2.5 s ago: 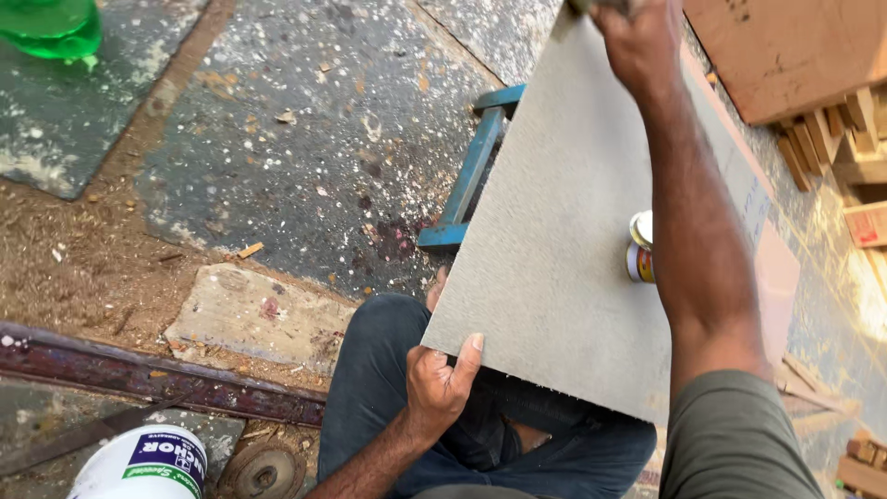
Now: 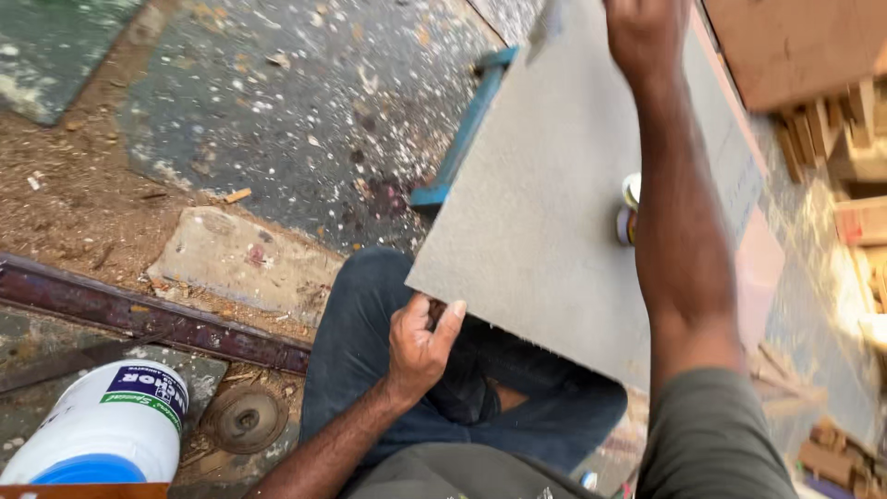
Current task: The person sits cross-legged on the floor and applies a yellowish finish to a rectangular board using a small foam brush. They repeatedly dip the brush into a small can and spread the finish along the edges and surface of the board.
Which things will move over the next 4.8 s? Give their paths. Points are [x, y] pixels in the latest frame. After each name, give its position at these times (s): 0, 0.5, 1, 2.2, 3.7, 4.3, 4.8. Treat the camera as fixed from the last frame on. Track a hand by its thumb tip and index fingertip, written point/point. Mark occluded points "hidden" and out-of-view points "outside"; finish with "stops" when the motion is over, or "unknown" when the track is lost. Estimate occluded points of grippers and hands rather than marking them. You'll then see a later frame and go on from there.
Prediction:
small flat glue spreader: hidden [562, 54] [545, 67] [493, 172] [685, 281] [635, 301] [438, 293]
large grey laminate board: [589, 173] [587, 179] [584, 175] [578, 180] [581, 238] stops
left hand: [461, 304]/[457, 298] [459, 306]/[459, 292] [457, 306]/[453, 296] [450, 311]/[445, 311] [619, 303]/[612, 253] [552, 385]/[548, 372] [414, 366]/[412, 333]

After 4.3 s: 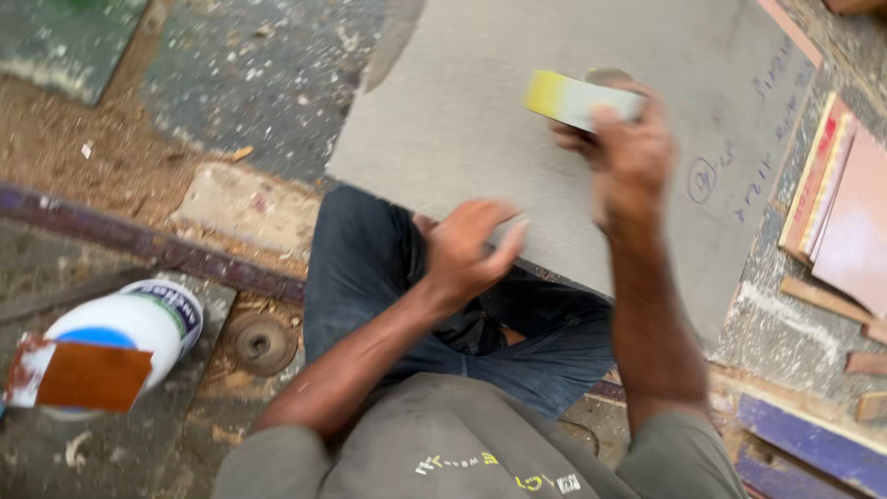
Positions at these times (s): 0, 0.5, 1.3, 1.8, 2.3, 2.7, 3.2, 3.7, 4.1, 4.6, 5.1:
small flat glue spreader: [582, 101] [356, 107] [360, 90] [323, 189] [349, 134] [340, 158] [316, 182] [326, 128] [404, 37] [337, 172] outside
large grey laminate board: [568, 111] [557, 95] [533, 75] [529, 88] [536, 98] [529, 99] [524, 95] [523, 97] [526, 106] stops
left hand: [513, 226]/[506, 210] [362, 207]/[365, 183] [356, 207]/[355, 175] [364, 213]/[358, 177] [367, 226]/[372, 190] [333, 222]/[367, 186] [317, 224]/[361, 182] [317, 224]/[366, 183] [351, 226]/[363, 184] [374, 223]/[365, 182] [372, 219]/[367, 181]
right hand: [601, 114]/[602, 92] [372, 138]/[351, 111] [364, 79]/[353, 67] [331, 179]/[318, 162] [350, 140]/[338, 124] [348, 166]/[341, 152] [327, 186]/[303, 167] [327, 133]/[305, 114] [408, 48]/[406, 38] [349, 175]/[329, 154] outside

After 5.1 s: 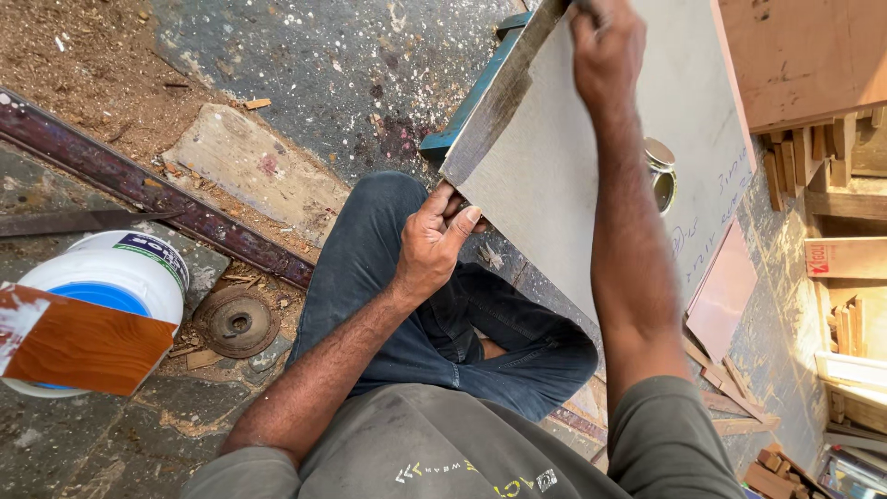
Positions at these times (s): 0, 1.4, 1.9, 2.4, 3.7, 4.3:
small flat glue spreader: [582, 7] [498, 141] [565, 29] outside [703, 235] [646, 224]
large grey laminate board: [610, 139] [606, 124] [604, 118] [601, 126] [582, 167] [582, 167]
left hand: [472, 211]/[467, 171] [477, 212]/[476, 192] [474, 205]/[461, 193] [472, 207]/[461, 189] [563, 311]/[562, 295] [621, 261]/[624, 202]
right hand: [585, 8]/outside [523, 137]/[504, 122] outside outside [710, 241]/[718, 234] [651, 225]/[650, 217]

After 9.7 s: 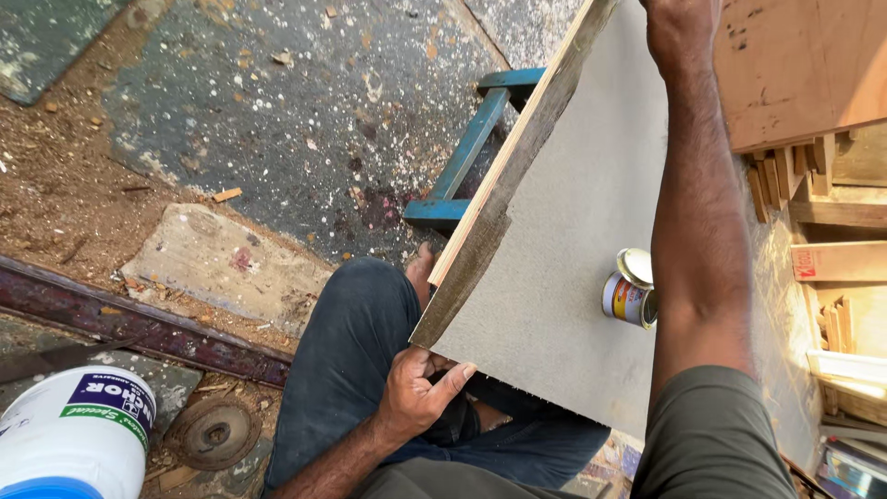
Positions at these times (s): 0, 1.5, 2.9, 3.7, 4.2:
small flat glue spreader: hidden [598, 123] [514, 251] [664, 339] [669, 346]
large grey laminate board: [596, 215] [599, 221] [591, 219] [592, 279] [598, 287]
left hand: [467, 371]/[458, 360] [481, 382]/[475, 350] [470, 376]/[460, 328] [458, 396]/[445, 365] [471, 406]/[467, 398]

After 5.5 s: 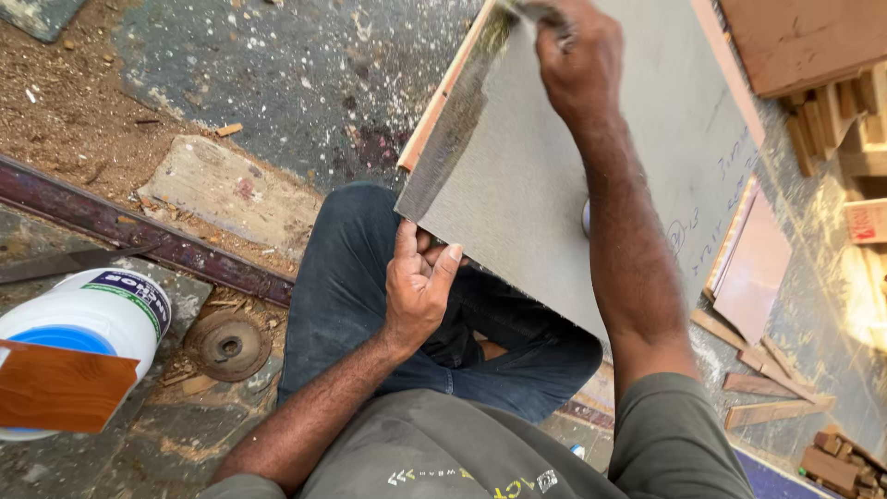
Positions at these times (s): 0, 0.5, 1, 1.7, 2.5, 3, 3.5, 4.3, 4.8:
small flat glue spreader: [534, 12] outside outside [477, 107] [492, 62] [424, 230] [472, 215] [437, 243] [591, 299]
large grey laminate board: [582, 139] [576, 125] [574, 122] [580, 124] [578, 125] [575, 135] [575, 143] [574, 139] [554, 160]
left hand: [454, 249]/[430, 206] [456, 249]/[417, 192] [453, 247]/[417, 191] [457, 248]/[429, 192] [453, 250]/[416, 189] [456, 251]/[429, 192] [454, 257]/[431, 206] [450, 258]/[448, 238] [393, 214]/[375, 200]
right hand: [541, 22]/[525, 1] outside outside [484, 107]/[481, 94] [494, 66]/[485, 46] [443, 224]/[427, 203] [465, 215]/[450, 191] [416, 230]/[399, 206] [598, 309]/[602, 293]

